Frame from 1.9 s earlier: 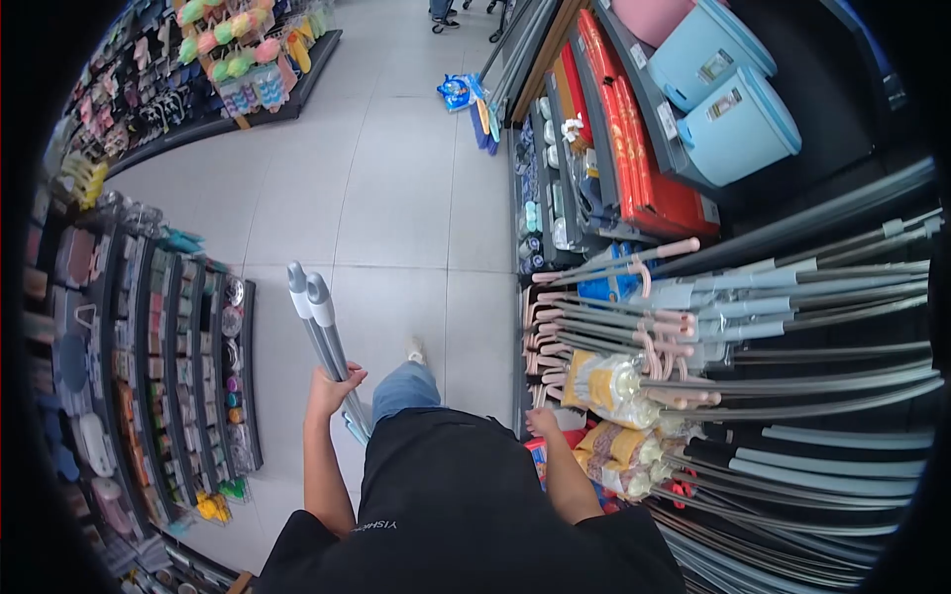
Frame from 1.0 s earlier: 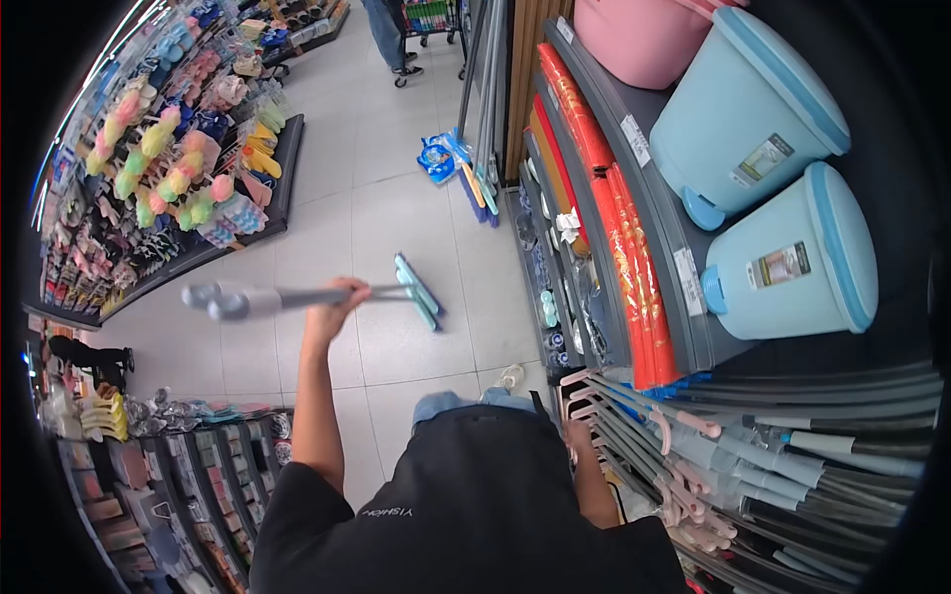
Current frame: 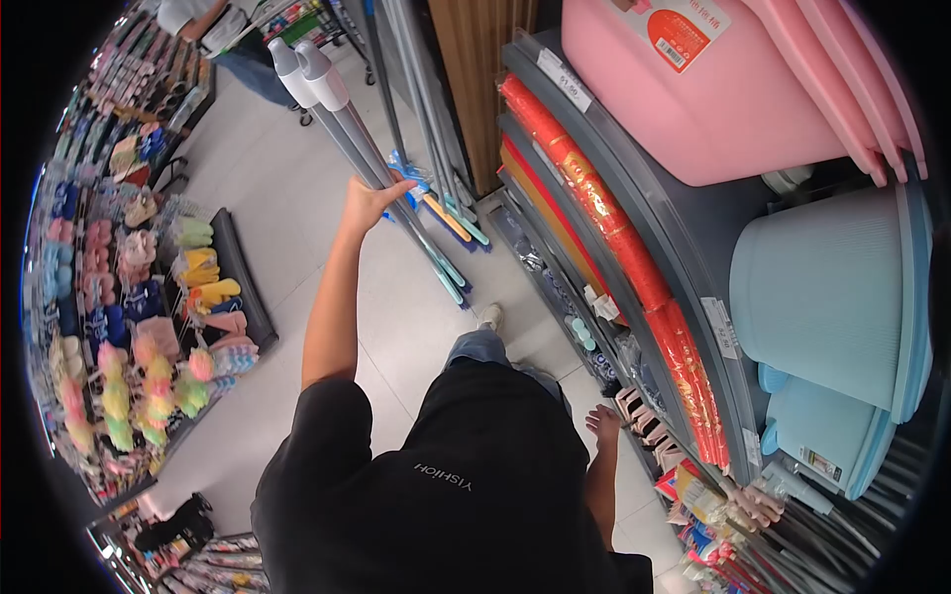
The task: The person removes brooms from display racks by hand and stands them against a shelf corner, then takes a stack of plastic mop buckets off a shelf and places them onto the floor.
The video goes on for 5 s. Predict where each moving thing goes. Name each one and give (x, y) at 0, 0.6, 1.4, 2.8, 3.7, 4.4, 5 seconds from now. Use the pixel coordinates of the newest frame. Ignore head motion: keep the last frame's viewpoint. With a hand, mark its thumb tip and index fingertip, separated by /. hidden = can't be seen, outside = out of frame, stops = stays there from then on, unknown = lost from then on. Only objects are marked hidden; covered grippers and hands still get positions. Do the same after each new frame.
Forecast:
pair of teal brooms with grey handles: (380, 186) (391, 119) (399, 114) (396, 99) (396, 99) hidden hidden
left hand: (413, 183)/(400, 187) (409, 91)/(399, 95) (411, 106)/(399, 94) (448, 344)/(440, 342) (509, 392)/(506, 384) (598, 498)/(593, 489) (638, 533)/(641, 524)
right hand: (598, 408)/(597, 407) (575, 424)/(572, 426) (575, 420)/(574, 419) (578, 421)/(574, 422) (544, 509)/(539, 506) (504, 546)/(499, 541) (546, 582)/(543, 577)

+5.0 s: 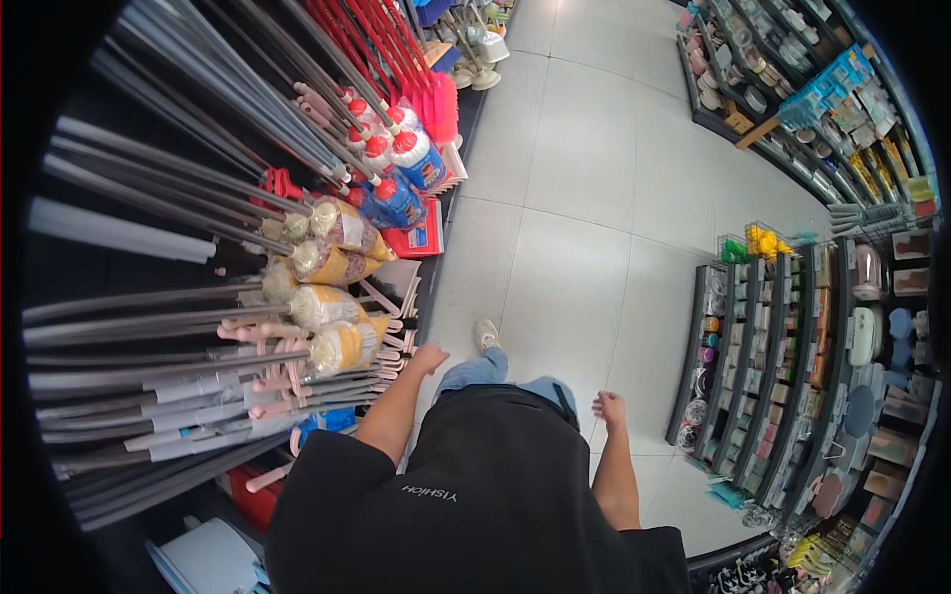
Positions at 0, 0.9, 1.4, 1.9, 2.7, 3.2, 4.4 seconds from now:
left hand: (449, 356)/(437, 366) (461, 264)/(456, 273) (470, 195)/(469, 204) (461, 161)/(463, 169) unknown
right hand: (599, 391)/(596, 395) (625, 223)/(625, 230) (595, 131)/(596, 138) (533, 60)/(535, 66) outside outside outside

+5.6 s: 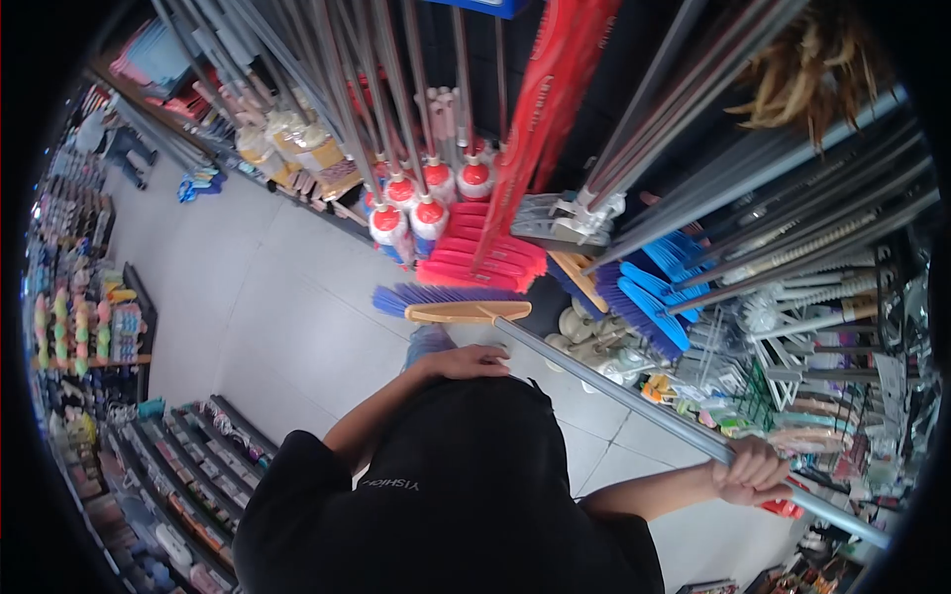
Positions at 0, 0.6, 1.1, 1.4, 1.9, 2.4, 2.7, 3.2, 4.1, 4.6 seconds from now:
orange broom with purple bristles: (654, 416) (563, 371) (555, 376) (558, 373) (557, 379) (556, 382) (556, 390) (554, 394) (682, 451) (490, 290)
left hand: (503, 367)/(506, 362) (460, 332)/(487, 340) (462, 368)/(490, 367) (469, 363)/(495, 362) (478, 363)/(492, 355) (479, 349)/(491, 343) (477, 377)/(493, 357) (473, 369)/(483, 352) (536, 378)/(540, 363) (583, 375)/(588, 363)
right hand: (789, 492)/(760, 484) (783, 483)/(765, 478) (783, 479)/(759, 476) (778, 485)/(756, 479) (769, 488)/(755, 481) (761, 510)/(752, 495) (760, 517)/(753, 503) (760, 521)/(750, 510) (751, 504)/(717, 489) (550, 364)/(558, 352)

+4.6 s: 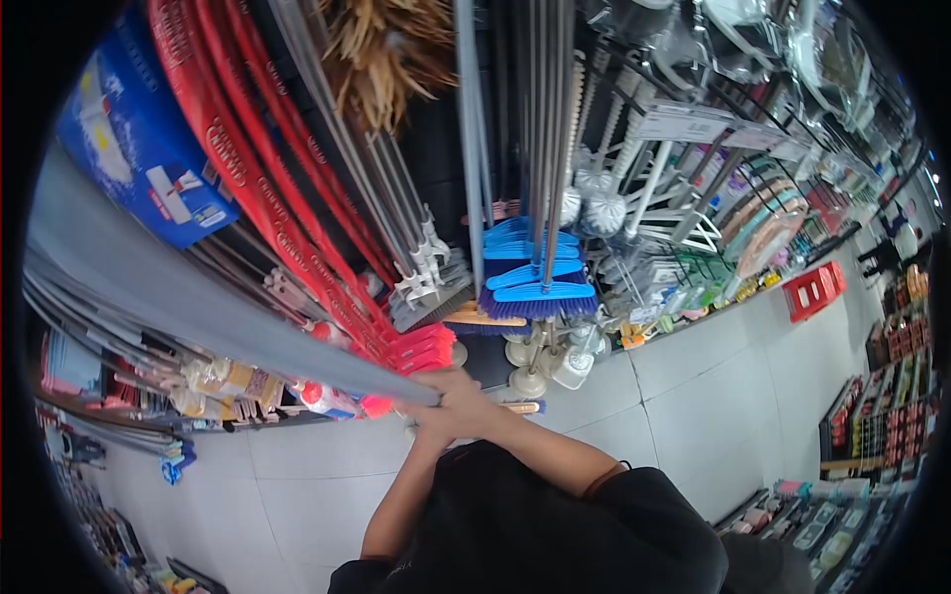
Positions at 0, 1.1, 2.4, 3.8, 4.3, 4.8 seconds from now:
orange broom with purple bristles: (394, 386) (297, 461) (259, 455) (303, 476) (278, 544) outside
orange broom with purple bristles: (473, 163) (474, 157) (509, 134) (497, 353) (443, 469) (341, 521)
left hand: (478, 391)/(475, 380) (339, 417)/(360, 436) (341, 434)/(358, 453) (316, 492)/(335, 501) (287, 553)/(307, 558) outside
right hand: (400, 406)/(406, 394) (457, 174)/(474, 174) (461, 207)/(460, 225) (527, 273)/(528, 252) (377, 445)/(367, 442) (258, 562)/(283, 576)

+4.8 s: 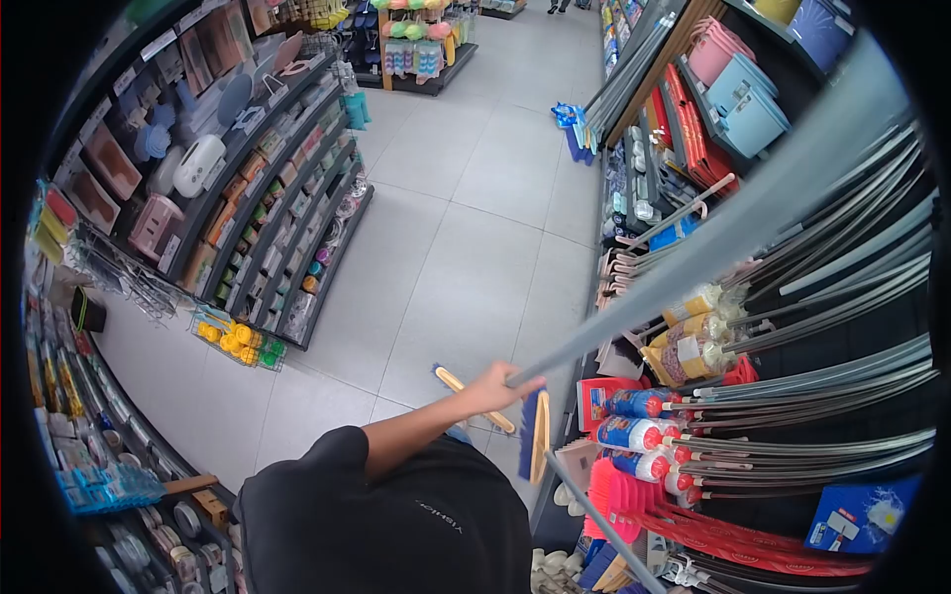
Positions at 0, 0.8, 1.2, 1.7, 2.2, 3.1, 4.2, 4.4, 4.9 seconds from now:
orange broom with purple bristles: (550, 364) (346, 233) (377, 127) (402, 74) (421, 41) (487, 11) (570, 19) (585, 25) (609, 38)
orange broom with purple bristles: (602, 523) (652, 299) (630, 182) (597, 119) (597, 85) (622, 78) (629, 43) (634, 45) (644, 52)
left hand: (531, 372)/(513, 389) (379, 221)/(386, 245) (399, 126)/(403, 144) (423, 73)/(428, 86) (442, 45)/(443, 55) (496, 18)/(497, 25) (580, 28)/(579, 32) (593, 33)/(592, 36) (615, 45)/(615, 46)
right hand: outside (791, 336)/(759, 341) (753, 179)/(729, 187) (694, 86)/(674, 98) (619, 51)/(609, 60) (638, 59)/(630, 64) (639, 34)/(633, 37) (642, 36)/(636, 39) (648, 41)/(645, 43)

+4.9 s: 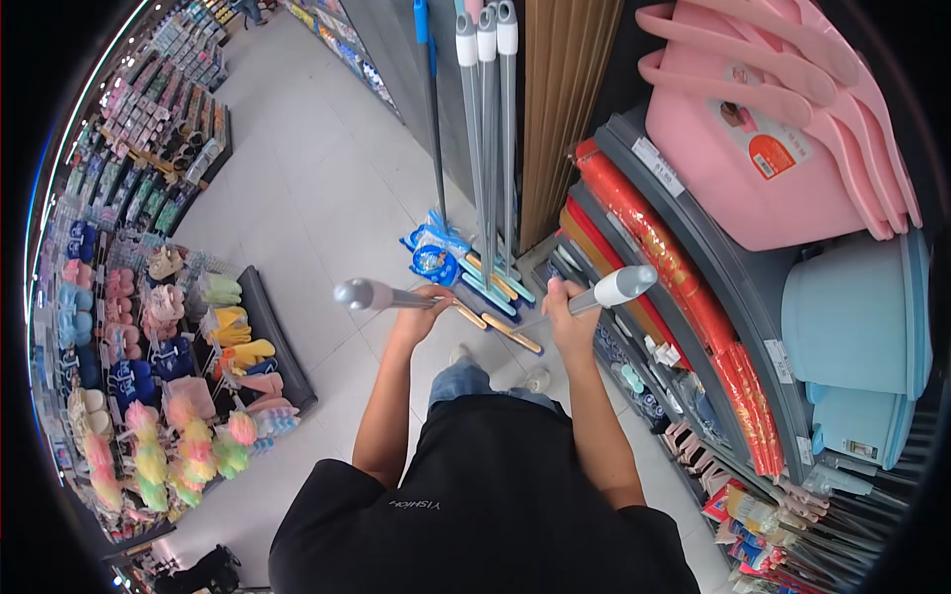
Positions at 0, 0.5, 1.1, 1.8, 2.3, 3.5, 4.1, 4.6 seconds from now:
orange broom with purple bristles: (416, 300) (425, 189) (454, 157) (469, 156) (469, 154) (469, 184) stops
orange broom with purple bristles: (562, 309) (546, 244) (516, 172) (519, 173) (523, 181) (509, 193) stops
left hand: (449, 298)/(446, 293) (439, 217)/(441, 213) (459, 177)/(458, 173) (470, 177)/(471, 169) (464, 188)/(461, 162) (490, 276)/(492, 278) outside outside
right hand: (553, 279)/(555, 308) (515, 198)/(517, 230) (478, 133)/(494, 141) (479, 142)/(502, 145) (490, 172)/(519, 164) (597, 379)/(592, 376) (847, 314)/(842, 289) (893, 243)/(873, 232)

